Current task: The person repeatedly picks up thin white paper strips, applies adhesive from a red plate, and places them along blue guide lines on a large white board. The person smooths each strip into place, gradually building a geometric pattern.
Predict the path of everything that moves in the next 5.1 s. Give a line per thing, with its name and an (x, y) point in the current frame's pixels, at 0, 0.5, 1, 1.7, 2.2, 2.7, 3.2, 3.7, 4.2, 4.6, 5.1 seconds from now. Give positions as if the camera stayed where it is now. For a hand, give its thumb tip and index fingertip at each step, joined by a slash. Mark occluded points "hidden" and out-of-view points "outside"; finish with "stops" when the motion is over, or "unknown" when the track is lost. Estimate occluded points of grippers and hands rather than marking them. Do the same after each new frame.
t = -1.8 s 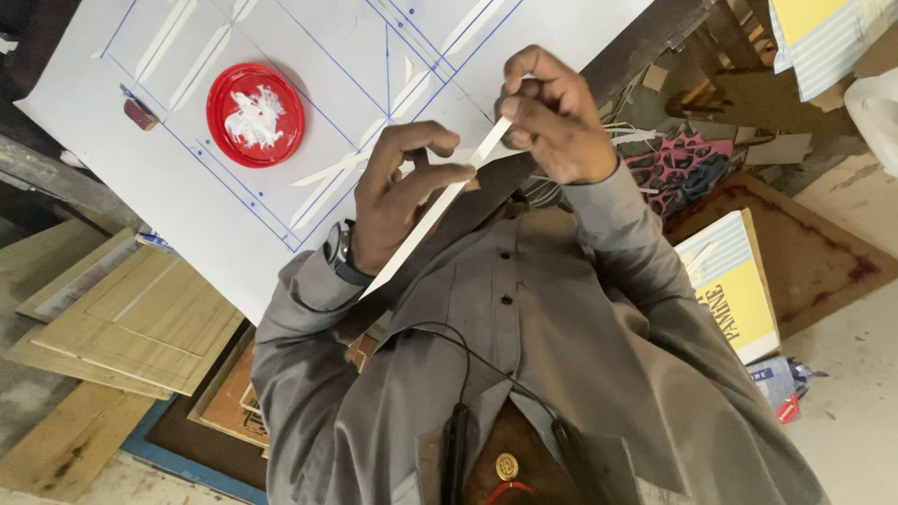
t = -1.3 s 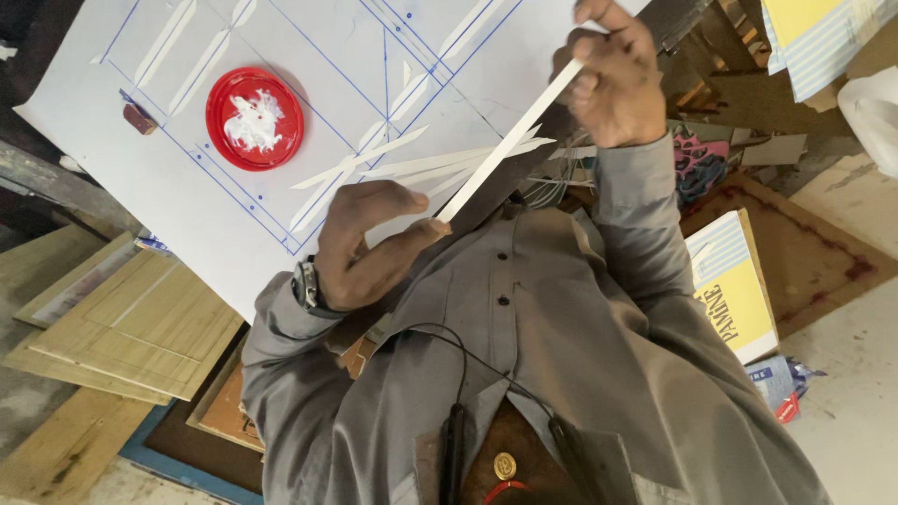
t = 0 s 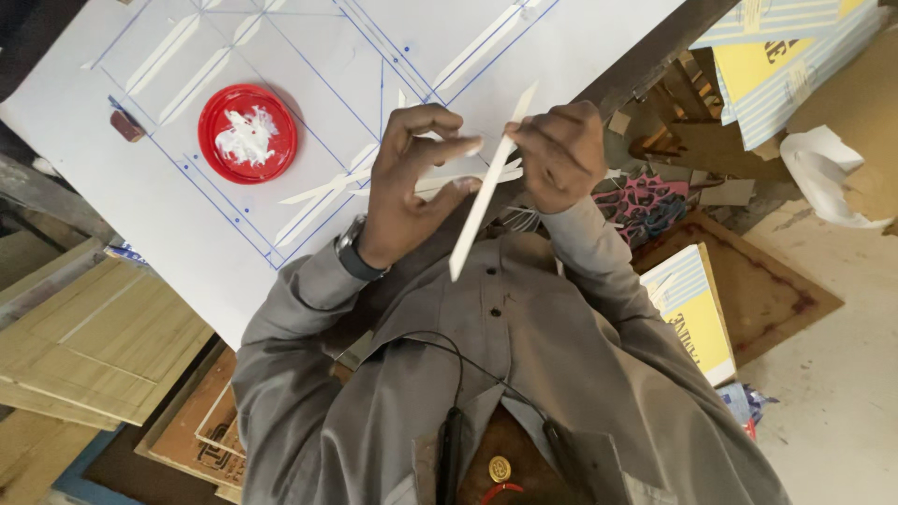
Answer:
thin white paper strip: (492, 180) (498, 163) (468, 159) hidden hidden hidden outside outside stops
left hand: (477, 181)/(472, 142) (483, 216)/(484, 205) (467, 219)/(446, 187) unknown
right hand: (514, 131)/(513, 125) (519, 116)/(515, 110) (501, 116)/(496, 106) outside (540, 6)/(526, 4) (550, 1)/(526, 3) (540, 3)/(505, 5) (540, 15)/(504, 9) (539, 13)/(502, 8) (539, 16)/(502, 9) (539, 24)/(502, 11)

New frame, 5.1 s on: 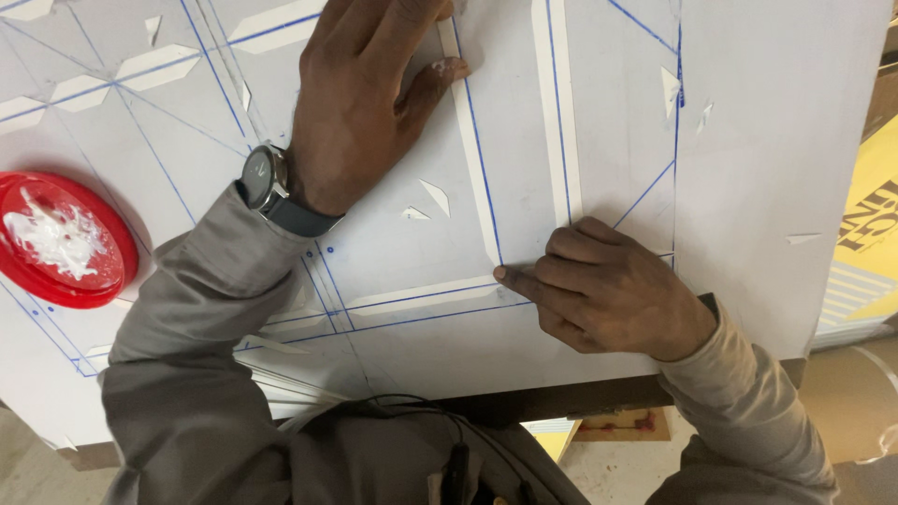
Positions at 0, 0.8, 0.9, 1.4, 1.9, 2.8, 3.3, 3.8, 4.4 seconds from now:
thin white paper strip: (469, 140) (474, 175) stops
left hand: (456, 65)/outside (492, 251)/(556, 108) (495, 251)/(558, 100) (496, 254)/(554, 98) (495, 230)/(529, 81) unknown
right hand: (539, 295)/(506, 264) (540, 285)/(506, 260) (542, 284)/(508, 261) (537, 287)/(508, 261) (550, 288)/(515, 265) (749, 117)/(762, 116) unknown

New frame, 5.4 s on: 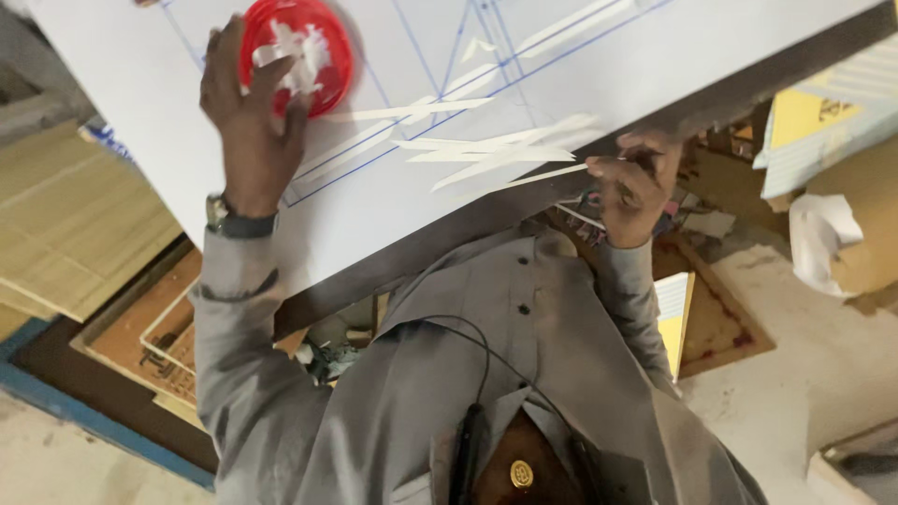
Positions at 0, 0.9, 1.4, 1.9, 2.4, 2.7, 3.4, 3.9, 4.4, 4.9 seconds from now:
thin white paper strip: (547, 175) (503, 219) (532, 196) (568, 170) (638, 164) (637, 167) (523, 189) (529, 188) (552, 138) (545, 31)
left hand: (300, 103)/(289, 67) (593, 187)/(614, 150) (532, 229)/(555, 206) (516, 221)/(513, 202) (561, 186)/(555, 165) (558, 188)/(551, 167) (547, 181)/(568, 152) (543, 187)/(567, 179) (530, 186)/(547, 188) (529, 93)/(507, 3)
right hand: (601, 167)/(594, 165) (584, 135)/(576, 129) (607, 122)/(598, 112) (650, 132)/(644, 105) (578, 169)/(574, 166) (580, 166)/(574, 166) (561, 148)/(579, 140) (552, 137)/(571, 129) (572, 96)/(588, 84) outside

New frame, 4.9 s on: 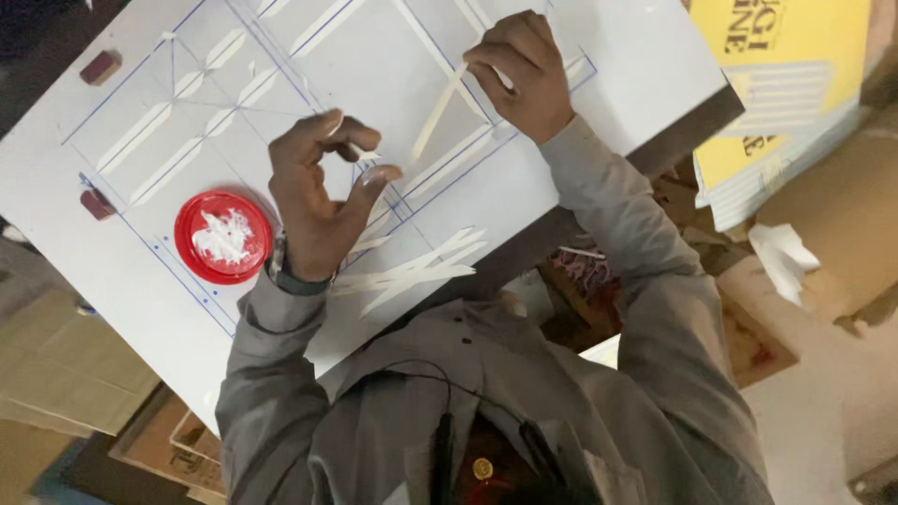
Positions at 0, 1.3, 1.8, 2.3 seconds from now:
thin white paper strip: (435, 119) hidden (251, 102) (312, 125)
left hand: (397, 177)/(339, 128) outside (208, 18)/outside (264, 48)/(256, 33)
right hand: (467, 67)/(470, 62) (371, 101)/(370, 88) (407, 110)/(389, 35) (416, 62)/(428, 54)

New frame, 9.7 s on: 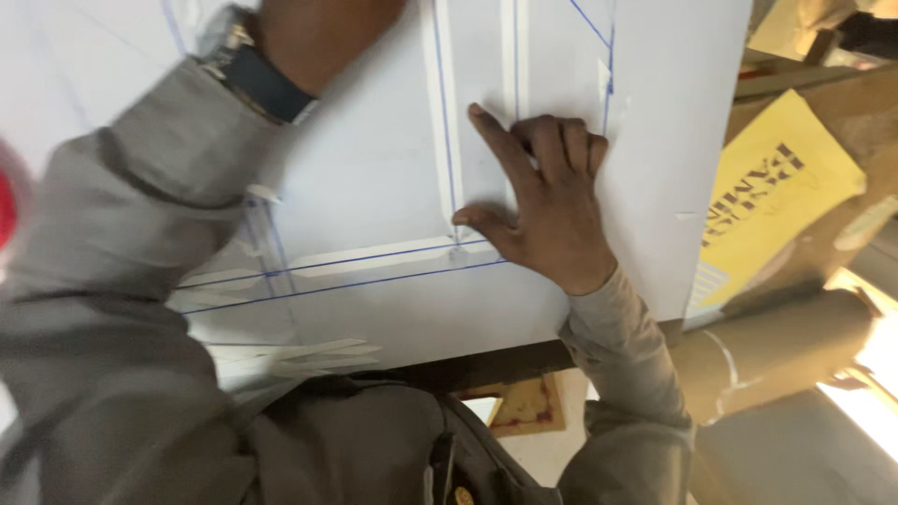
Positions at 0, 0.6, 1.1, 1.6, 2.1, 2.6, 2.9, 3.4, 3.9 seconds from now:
thin white paper strip: hidden hidden (168, 396) (227, 352) (243, 323) (285, 363) (276, 335) (290, 415) outside
right hand: (445, 217)/(479, 113) (506, 126)/(526, 81) (577, 127)/(594, 126) (434, 256)/(440, 246) (332, 317)/(337, 301) (347, 326)/(349, 325) (393, 312)/(398, 310) (407, 325)/(403, 324) (385, 364)/(388, 356)

